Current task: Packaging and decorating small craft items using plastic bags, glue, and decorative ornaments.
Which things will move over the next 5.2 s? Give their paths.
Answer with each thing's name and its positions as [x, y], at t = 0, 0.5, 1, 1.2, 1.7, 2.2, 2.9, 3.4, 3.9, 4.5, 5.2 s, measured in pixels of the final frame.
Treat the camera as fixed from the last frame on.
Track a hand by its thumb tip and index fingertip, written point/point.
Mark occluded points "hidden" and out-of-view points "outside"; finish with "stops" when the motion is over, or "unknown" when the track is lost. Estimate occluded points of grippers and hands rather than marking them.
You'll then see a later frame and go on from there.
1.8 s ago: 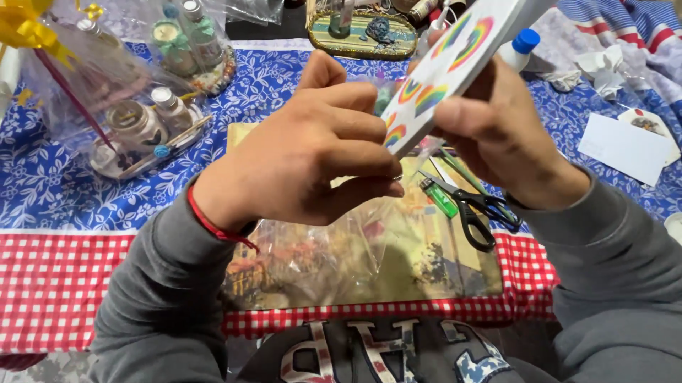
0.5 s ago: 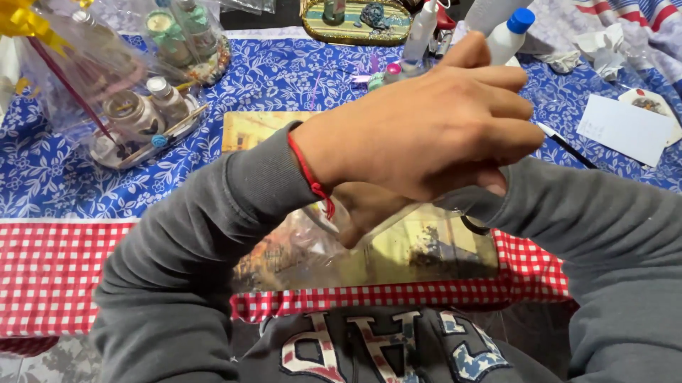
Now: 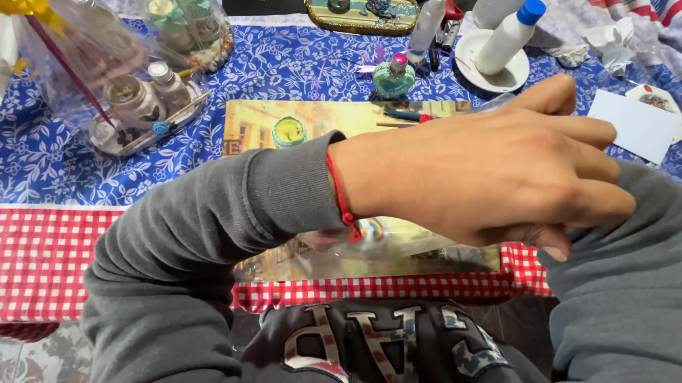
white oval tray with rainbows: [368, 229] [333, 211] [326, 222] [333, 218] [313, 193] [318, 189] [332, 203] [343, 188] stops
clear plastic bag: [389, 234] [433, 200] [423, 217] [422, 197] [391, 162] [389, 157] [330, 190] [417, 140] [392, 154] [358, 155] [361, 150]
left hand: [551, 274]/[571, 213] [265, 163]/[281, 158] [280, 186]/[328, 190] [281, 185]/[317, 189] [233, 168]/[287, 169] [234, 170]/[291, 173] [272, 204]/[286, 191] [284, 195]/[292, 186] [292, 187]/[287, 178] [363, 167]/[353, 103] [319, 120]/[334, 115]
right hand: [349, 234]/[360, 196] [333, 256]/[335, 191] [338, 265]/[327, 195] [344, 238]/[316, 189] [442, 182]/[422, 138] [437, 103]/[443, 93] [474, 82]/[475, 65] [542, 44]/[528, 40] [444, 224]/[398, 139] [378, 154]/[396, 130] [417, 127]/[387, 91]

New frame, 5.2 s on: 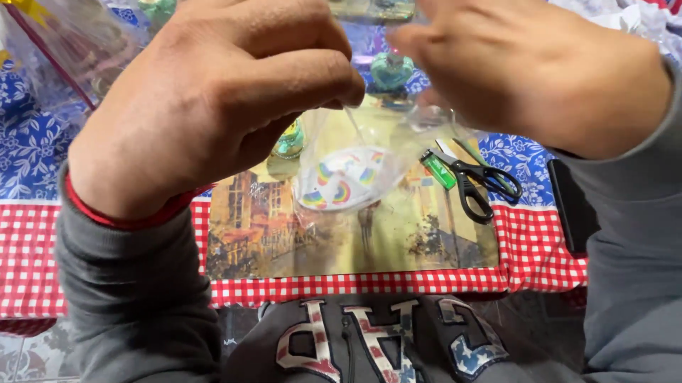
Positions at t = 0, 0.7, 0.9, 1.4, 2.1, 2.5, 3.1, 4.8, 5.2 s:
white oval tray with rainbows: [345, 179] [327, 191] [327, 188] [337, 191] [337, 196] [342, 195] [350, 193] [363, 192] [367, 185]
clear plastic bag: [362, 138] [395, 168] [396, 165] [406, 165] [421, 176] [419, 191] [433, 170] [454, 196] [472, 157]
left hand: [319, 106]/[334, 100] [302, 156]/[294, 158] [294, 186]/[288, 186] [298, 180]/[298, 183] [312, 159]/[326, 164] [320, 164]/[329, 164] [316, 164]/[327, 164] [311, 191]/[303, 197] [305, 182]/[307, 186]
right hand: [421, 116]/[390, 77] [337, 211]/[306, 180] [344, 195]/[323, 168] [366, 210]/[331, 167] [371, 225]/[327, 166] [376, 193]/[365, 168] [425, 184]/[419, 161] [445, 176]/[427, 170] [426, 180]/[422, 168]

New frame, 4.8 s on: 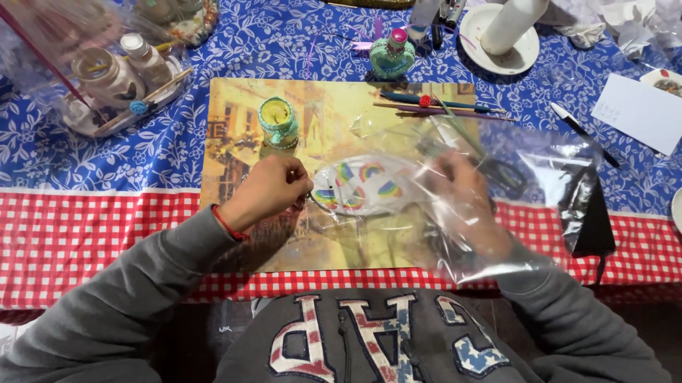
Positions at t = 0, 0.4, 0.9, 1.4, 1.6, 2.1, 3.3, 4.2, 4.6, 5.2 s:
white oval tray with rainbows: [364, 185] [368, 179] [371, 190] [379, 195] [373, 185] [361, 182] [353, 193] stops
clear plastic bag: [458, 191] [479, 152] [484, 153] [455, 133] [429, 171] [419, 181] [364, 122] [386, 135] [381, 135] [376, 120]
left hand: [311, 183]/[303, 189] [305, 173]/[308, 178] [308, 183]/[320, 178] [312, 192]/[322, 193] [307, 204]/[309, 194] [308, 192]/[300, 169] [223, 46]/[222, 8] [279, 114]/[277, 74] [222, 68]/[228, 60] [253, 69]/[247, 53]
right hand: [449, 170]/[431, 164] [429, 175]/[426, 162] [431, 175]/[430, 171] [445, 167]/[447, 160] [448, 166]/[453, 159] [431, 176]/[432, 165] [504, 147]/[512, 109] [544, 115]/[552, 70] [549, 60]/[555, 50] [546, 92]/[537, 68]

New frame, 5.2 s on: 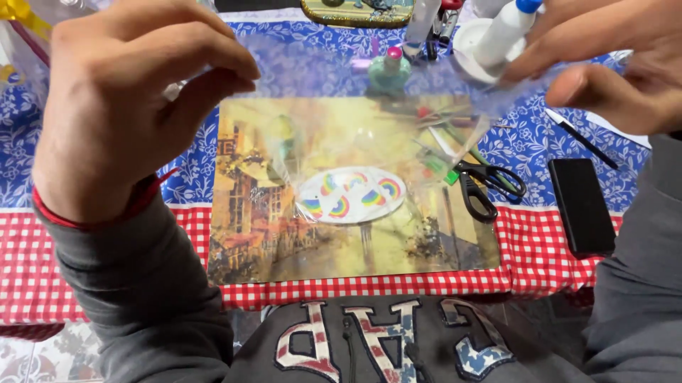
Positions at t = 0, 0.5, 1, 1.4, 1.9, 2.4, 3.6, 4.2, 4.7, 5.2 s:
clear plastic bag: [362, 128] [378, 119] [380, 139] [400, 157] [379, 163] [362, 174] [378, 168] [416, 132] [406, 131] [411, 128]
small green jar with yellow candle: [282, 139] [282, 139] [282, 139] [278, 141] [329, 73] [335, 82] [348, 184] [340, 187] stops
green incense stick: [461, 144] [461, 144] [461, 144] hidden hidden hidden hidden hidden [509, 95] [506, 18]
left hand: [244, 86]/[236, 72] [232, 98]/[237, 81] [251, 176]/[245, 188] [259, 198]/[266, 196] [276, 179]/[275, 177] [273, 154]/[279, 150] [326, 165]/[333, 161] [271, 167]/[275, 166] [281, 154]/[280, 152] [283, 147]/[286, 147]
right hand: [525, 94]/[515, 71] [475, 23]/[455, 31] [353, 4]/outside [298, 166]/[278, 143] [360, 96]/[312, 55] [394, 133]/[320, 54] [388, 161]/[371, 154] [469, 126]/[473, 120] [504, 119]/[516, 122] [632, 49]/[599, 42]

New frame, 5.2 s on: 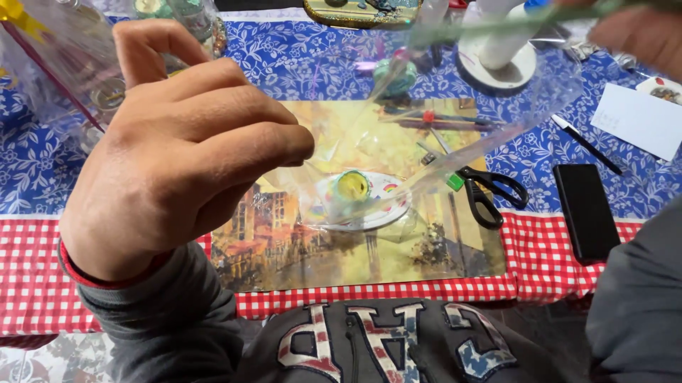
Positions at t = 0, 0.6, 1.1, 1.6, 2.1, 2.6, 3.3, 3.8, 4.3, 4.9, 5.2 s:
clear plastic bag: [421, 133] [367, 180] [372, 170] [373, 170] [371, 170] [369, 178] [420, 141] [416, 132] [399, 136] [377, 144] [383, 145]
green incense stick: [511, 21] [329, 179] [330, 184] hidden hidden hidden [345, 161] stops
green bottle with pink cap: [394, 74] [394, 74] [394, 74] [394, 74] [394, 74] [394, 74] [394, 74] [398, 65] [397, 96] [393, 156] [387, 168]
left hand: [291, 152]/[294, 152] [300, 156]/[317, 150] [311, 150]/[319, 150] [303, 151]/[316, 144] [303, 152]/[316, 140] [301, 141]/[316, 143] [288, 162]/[300, 157] [291, 160]/[301, 152] [286, 150]/[298, 147] [301, 152]/[311, 146] [310, 157]/[323, 150]
right hand: [637, 54]/[604, 46] [325, 160]/[327, 155] [336, 158]/[348, 159] [295, 158]/[311, 157] [303, 161]/[315, 160] [344, 148]/[355, 146] [410, 68]/[402, 12] [408, 65]/[404, 46] unknown

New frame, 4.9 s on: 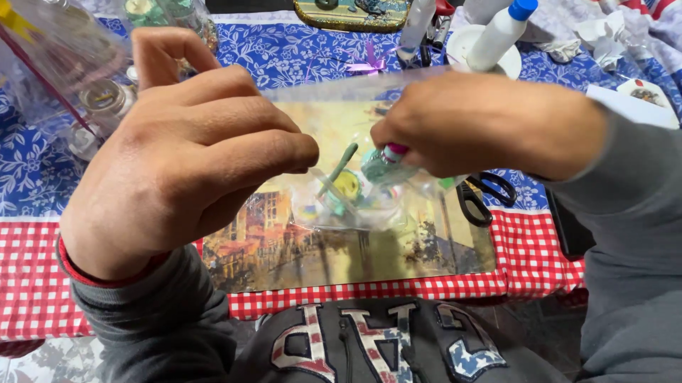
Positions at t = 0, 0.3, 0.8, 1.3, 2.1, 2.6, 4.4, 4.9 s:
clear plastic bag: [368, 154] [373, 155] [367, 167] [389, 152] [428, 146] [420, 141] [385, 161] [381, 148]
green bottle with pink cap: [384, 165] [378, 176] [374, 185] [387, 182] stops
left hand: [294, 163]/[303, 157] [303, 168]/[316, 160] [311, 173]/[324, 167] [294, 161]/[303, 160] [298, 199]/[293, 164] [278, 178]/[268, 160] [339, 156]/[299, 140] [315, 128]/[320, 72]
right hand: [410, 161]/[402, 152] [404, 156]/[388, 159] [389, 163]/[379, 162] [524, 167]/[494, 124] [417, 98]/[415, 88] [411, 138]/[405, 112] unknown

